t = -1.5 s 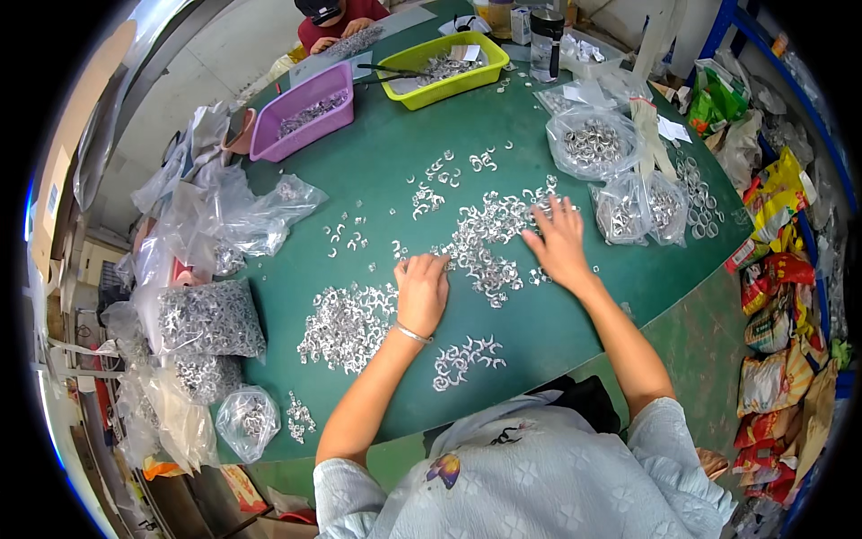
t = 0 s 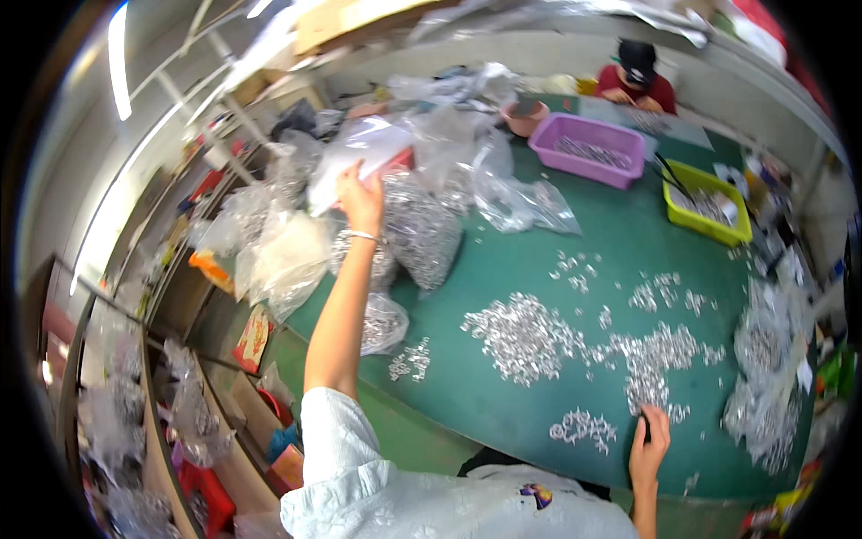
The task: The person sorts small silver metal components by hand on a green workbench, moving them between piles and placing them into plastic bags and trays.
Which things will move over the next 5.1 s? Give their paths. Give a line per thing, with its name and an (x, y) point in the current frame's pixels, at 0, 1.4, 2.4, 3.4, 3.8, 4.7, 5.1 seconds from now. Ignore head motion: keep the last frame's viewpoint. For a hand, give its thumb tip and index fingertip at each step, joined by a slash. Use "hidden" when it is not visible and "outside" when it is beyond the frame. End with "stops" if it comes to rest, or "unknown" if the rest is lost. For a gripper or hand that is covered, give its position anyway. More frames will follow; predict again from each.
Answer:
handful of silver crescent pieces: (583, 430) (583, 430) (583, 430) (620, 433) (636, 431) stops
left hand: (372, 174)/(359, 161) (584, 367)/(598, 355) (587, 413)/(601, 402) (590, 428)/(622, 417) (603, 402)/(632, 384) (614, 421)/(639, 408) (623, 440)/(649, 422)
right hand: (643, 421)/(644, 408) (645, 436)/(657, 415) (630, 455)/(657, 426) (629, 429)/(654, 404) (628, 423)/(644, 397) (656, 436)/(668, 414) (651, 437)/(657, 422)

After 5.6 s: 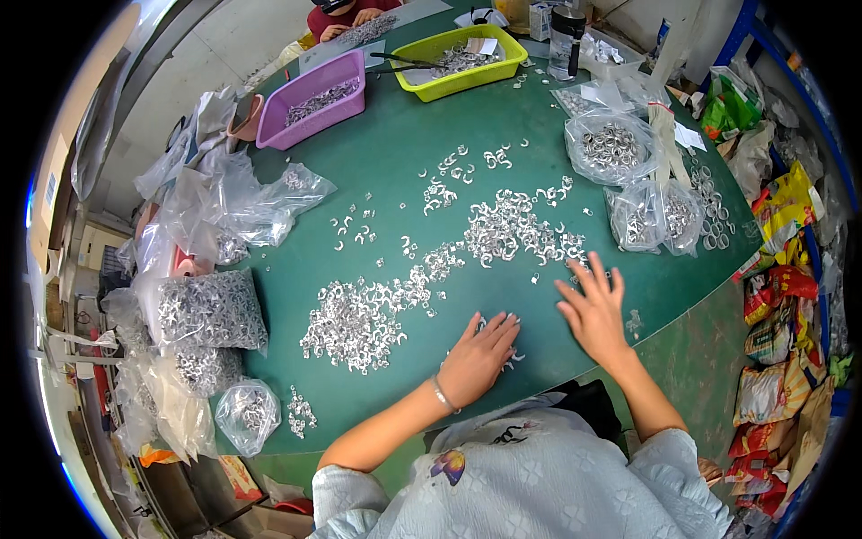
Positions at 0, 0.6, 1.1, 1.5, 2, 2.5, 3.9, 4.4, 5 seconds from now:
handful of silver crescent pieces: (510, 357) (508, 355) (469, 349) (466, 349) (469, 347) (511, 355) (511, 355) (511, 355) (475, 350)
left hand: (506, 353)/(518, 325) (507, 327)/(520, 300) (512, 360)/(530, 339) (520, 346)/(532, 323) (511, 364)/(526, 343) (514, 349)/(526, 326) (513, 346)/(520, 324) (508, 334)/(516, 306) (518, 357)/(530, 333)
right hand: (560, 308)/(558, 284) (548, 326)/(546, 303) (553, 310)/(558, 280) (539, 306)/(543, 271) (549, 303)/(544, 276) (555, 290)/(554, 275) (547, 308)/(545, 277) (546, 328)/(542, 293) (553, 295)/(562, 262)

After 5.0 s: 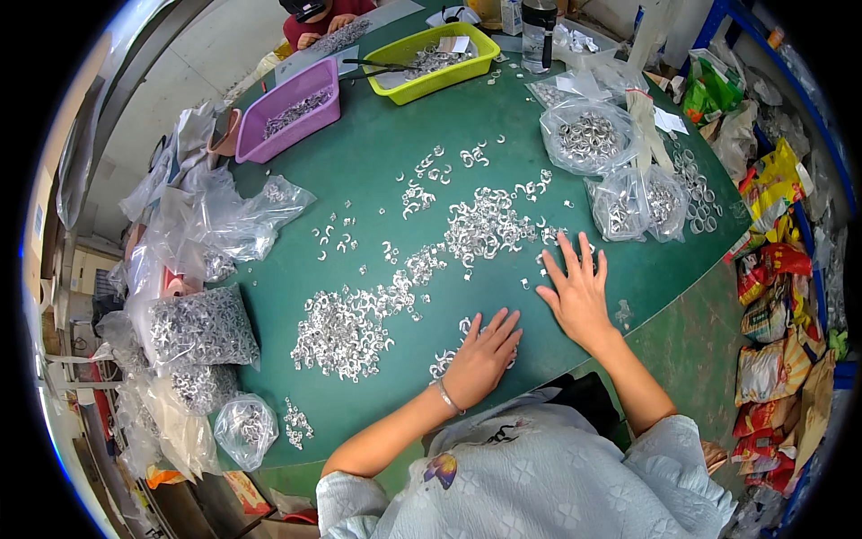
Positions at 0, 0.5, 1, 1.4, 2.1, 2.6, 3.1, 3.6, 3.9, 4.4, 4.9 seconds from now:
handful of silver crescent pieces: (465, 350) (494, 355) (458, 352) (497, 357) (483, 354) (500, 344) (503, 342) (497, 347) (491, 347) (494, 346) (480, 354)
left hand: (509, 355)/(519, 331) (482, 328)/(493, 297) (506, 362)/(524, 337) (496, 352)/(507, 323) (503, 355)/(516, 324) (489, 342)/(496, 308) (488, 327)/(495, 296) (469, 352)/(482, 318) (461, 356)/(467, 327) (474, 363)/(482, 343) (466, 410)/(475, 396)
right hand: (540, 290)/(547, 257) (509, 311)/(506, 275) (529, 288)/(527, 256) (532, 326)/(527, 289) (521, 314)/(519, 279) (514, 310)/(510, 283) (501, 274)/(496, 246) (515, 343)/(505, 297) (515, 352)/(502, 317) (511, 347)/(510, 339) (534, 305)/(532, 294)

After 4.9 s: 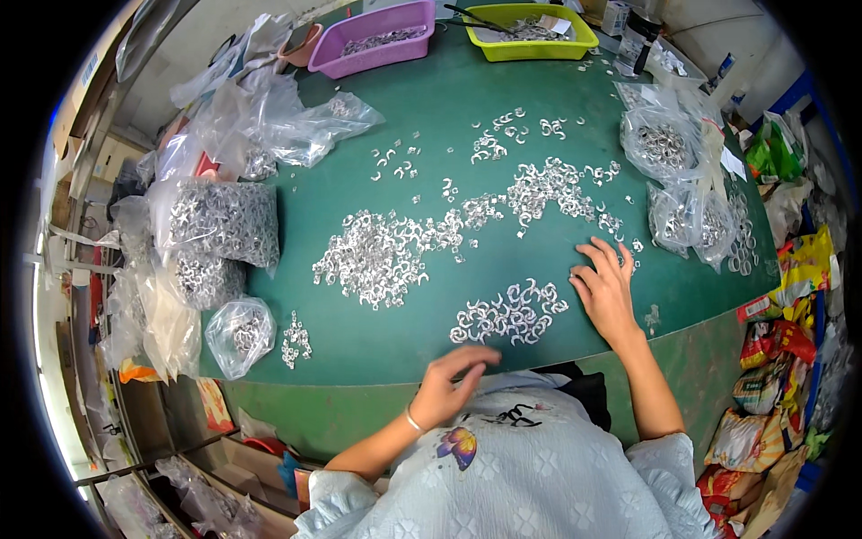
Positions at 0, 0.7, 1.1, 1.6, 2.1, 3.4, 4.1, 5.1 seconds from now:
handful of silver crescent pieces: (509, 315) (497, 322) (486, 331) (485, 325) (503, 380) (403, 404) hidden hidden
left hand: (479, 369)/(493, 356) (499, 336)/(546, 358) (499, 342)/(535, 351) (489, 346)/(513, 350) (495, 339)/(540, 359) (401, 379)/(410, 388) (153, 269)/(163, 257) (406, 299)/(390, 267)
right hand: (572, 284)/(574, 272) (525, 352)/(522, 308) (517, 400)/(513, 367) (497, 397)/(483, 372) (467, 336)/(450, 308) (518, 344)/(507, 338) (516, 341)/(505, 337) (427, 291)/(415, 274)

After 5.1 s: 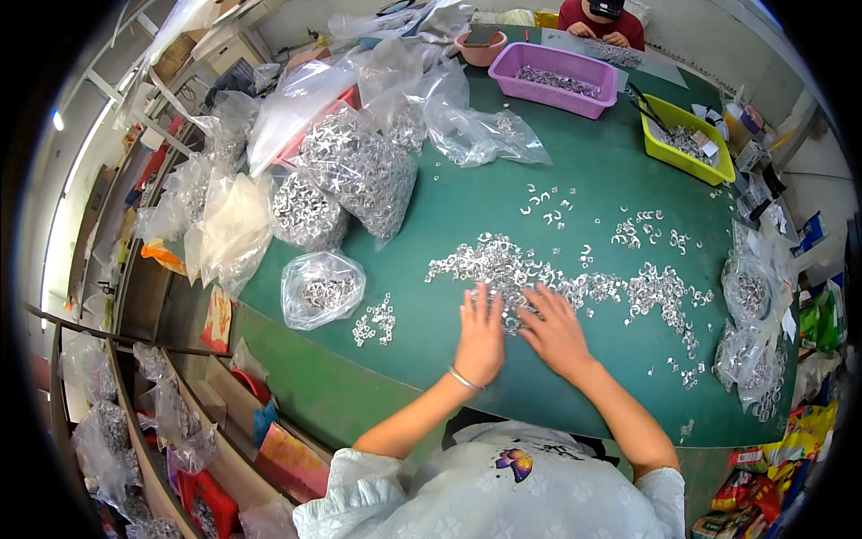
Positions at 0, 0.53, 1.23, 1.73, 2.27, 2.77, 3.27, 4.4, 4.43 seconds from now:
pile of mixed silver metal components: (657, 292) (657, 292) (646, 286) (638, 285) (636, 288) (643, 273) (651, 283) (630, 276) (632, 275)
pile of mixed silver metal components: (498, 274) (499, 265) (509, 271) (514, 265) (517, 262) (554, 274) hidden hidden hidden
left hand: (497, 329)/(497, 294) (505, 298)/(507, 265) (520, 314)/(536, 296) (510, 333)/(520, 300) (491, 249)/(490, 227) (559, 330)/(576, 300) (540, 290)/(557, 264) (567, 222)/(575, 214) (574, 233)/(583, 224)
right hand: (521, 332)/(518, 312) (566, 346)/(560, 326) (625, 309)/(628, 288) (587, 325)/(582, 310) (529, 316)/(527, 289) (630, 294)/(627, 273) (550, 335)/(551, 310) (636, 229)/(658, 213) (639, 226)/(659, 212)

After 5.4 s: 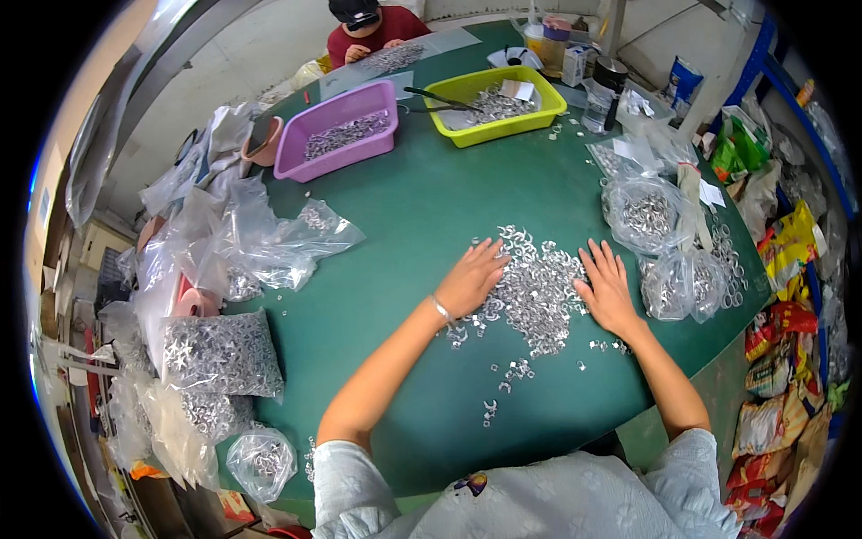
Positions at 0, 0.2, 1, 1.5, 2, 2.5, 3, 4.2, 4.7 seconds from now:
pile of mixed silver metal components: (536, 288) (532, 292) (530, 291) (525, 287) (512, 257) (504, 260) stops
left hand: (499, 270)/(506, 252) (492, 281)/(501, 263) (516, 344)/(500, 292) (526, 333)/(517, 283) (499, 292)/(494, 252) (496, 327)/(500, 297) (501, 340)/(503, 306) (462, 386)/(467, 362) (526, 413)/(539, 383)
right hand: (574, 278)/(579, 247) (576, 309)/(576, 274) (577, 276)/(596, 243) (550, 340)/(569, 290) (525, 292)/(535, 244) (516, 337)/(510, 300) (523, 348)/(512, 320) (549, 393)/(543, 355) (568, 392)/(562, 361)

